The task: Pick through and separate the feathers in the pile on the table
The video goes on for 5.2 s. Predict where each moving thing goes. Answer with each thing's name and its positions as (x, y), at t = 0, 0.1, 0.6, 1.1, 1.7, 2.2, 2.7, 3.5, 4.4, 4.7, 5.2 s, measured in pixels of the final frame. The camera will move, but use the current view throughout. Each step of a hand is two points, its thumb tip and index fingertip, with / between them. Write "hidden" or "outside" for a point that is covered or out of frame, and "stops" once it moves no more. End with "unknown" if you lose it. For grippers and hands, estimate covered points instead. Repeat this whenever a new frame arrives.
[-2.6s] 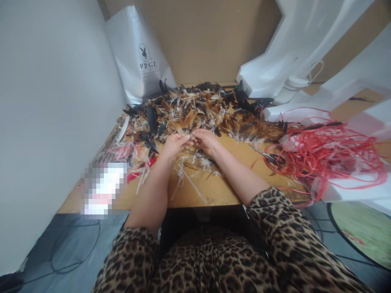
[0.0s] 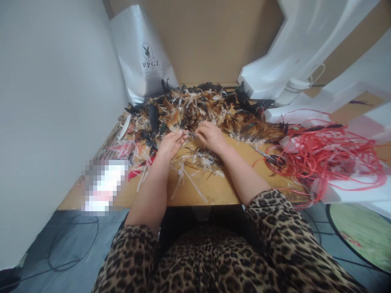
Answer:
bunch of brown feathers: (176, 121) (175, 120) (174, 117) (182, 120) (188, 122) (184, 123) (186, 123) (189, 124) (194, 123) (193, 125) (175, 120)
left hand: (184, 132)/(184, 132) (184, 132)/(185, 131) (183, 128)/(184, 129) (190, 132)/(192, 133) (193, 134)/(194, 136) (191, 135)/(191, 137) (193, 136)/(192, 139) (194, 137)/(193, 141) (195, 138)/(193, 142) (196, 139)/(195, 140) (183, 129)/(183, 132)

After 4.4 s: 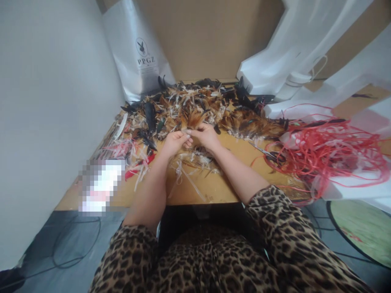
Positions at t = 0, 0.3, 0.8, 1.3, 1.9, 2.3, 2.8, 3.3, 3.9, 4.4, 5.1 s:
bunch of brown feathers: (191, 120) (190, 122) (171, 117) (171, 118) (169, 117) (167, 114) (179, 119) (181, 121) (184, 123) stops
white tying ribbon: (179, 169) (179, 169) (179, 169) (176, 175) (178, 159) (186, 150) (193, 140) (200, 137) (198, 135) stops
left hand: (192, 135)/(191, 140) (193, 136)/(192, 138) (180, 126)/(180, 129) (181, 127)/(181, 130) (178, 126)/(180, 127) (174, 126)/(178, 124) (185, 132)/(186, 135) (187, 133)/(188, 135) (189, 137)/(190, 138) stops

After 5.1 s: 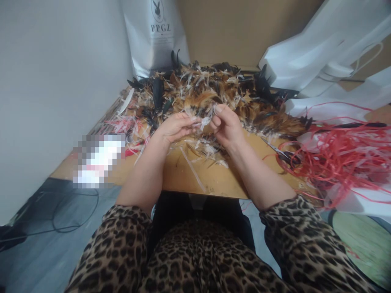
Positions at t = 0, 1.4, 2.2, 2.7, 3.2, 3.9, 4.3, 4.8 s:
bunch of brown feathers: (194, 102) (157, 82) (195, 99) (200, 102) (200, 101) (196, 97) (187, 93) (181, 89)
white tying ribbon: (207, 119) (215, 112) (207, 115) (202, 120) (202, 120) (205, 115) (204, 110) (214, 111)
left hand: (197, 119)/(198, 120) (172, 95)/(174, 93) (199, 115)/(200, 116) (200, 119)/(200, 120) (200, 119)/(200, 120) (197, 116)/(198, 118) (192, 111)/(193, 112) (189, 108)/(190, 109)
right hand: (218, 106)/(219, 113) (232, 99)/(229, 106) (219, 106)/(218, 111) (209, 114)/(211, 108) (208, 117)/(210, 112) (213, 112)/(213, 114) (217, 109)/(218, 110) (227, 104)/(230, 107)

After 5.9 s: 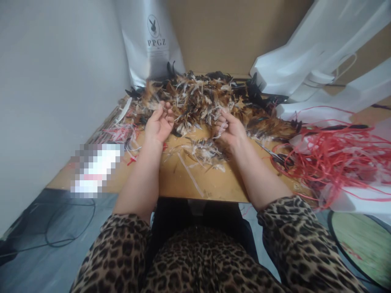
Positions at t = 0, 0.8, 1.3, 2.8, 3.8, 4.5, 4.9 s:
bunch of brown feathers: (154, 94) (181, 98) (174, 97) (191, 113) (203, 136) (215, 116) (202, 109)
white tying ribbon: (219, 118) (193, 122) (195, 120) (198, 127) (197, 136) (205, 132) (200, 123)
left hand: (164, 105)/(167, 103) (188, 117)/(191, 118) (182, 113)/(184, 113) (196, 127)/(194, 131) (203, 147)/(199, 148) (205, 133)/(202, 136) (198, 122)/(197, 124)
right hand: (220, 109)/(222, 114) (196, 129)/(195, 129) (204, 121)/(203, 124) (204, 126)/(202, 128) (197, 137)/(199, 140) (205, 130)/(207, 131) (204, 125)/(204, 125)

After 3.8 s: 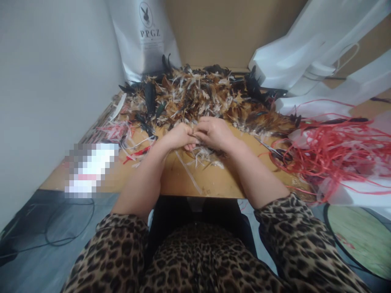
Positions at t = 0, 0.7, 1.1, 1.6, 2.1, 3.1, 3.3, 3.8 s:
bunch of brown feathers: (200, 133) (212, 111) (200, 103) (191, 99) (192, 102) (215, 116) (205, 103) (196, 103)
white tying ribbon: (194, 133) (203, 128) (198, 118) (195, 115) (194, 119) (202, 123) (197, 118) (190, 119)
left hand: (201, 144)/(197, 145) (203, 129)/(200, 132) (195, 117)/(194, 120) (189, 115)/(190, 115) (189, 118)/(189, 117) (200, 122)/(201, 123) (193, 117)/(194, 117) (188, 115)/(187, 115)
right hand: (195, 133)/(197, 136) (203, 126)/(205, 127) (202, 121)/(201, 121) (201, 121)/(202, 120) (197, 122)/(198, 123) (203, 119)/(207, 121) (200, 120)/(202, 122) (194, 124)/(194, 124)

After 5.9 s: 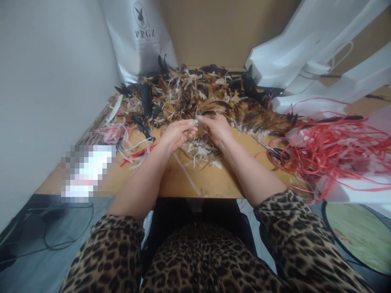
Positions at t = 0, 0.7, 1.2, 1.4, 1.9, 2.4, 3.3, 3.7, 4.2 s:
bunch of brown feathers: (211, 110) (204, 109) (205, 112) (201, 113) (199, 118) (202, 126) (200, 130) stops
left hand: (195, 124)/(196, 123) (193, 122)/(194, 121) (196, 122)/(198, 122) (198, 124)/(198, 126) (200, 133)/(198, 129) (199, 131)/(196, 130) (199, 129)/(196, 128) (195, 126)/(192, 126) (194, 130)/(190, 126)
right hand: (197, 116)/(206, 123) (195, 122)/(207, 125) (196, 122)/(207, 125) (197, 119)/(206, 125) (198, 119)/(202, 122) (201, 118)/(201, 114) (198, 125)/(197, 124) (197, 125)/(198, 125) (199, 121)/(199, 125)

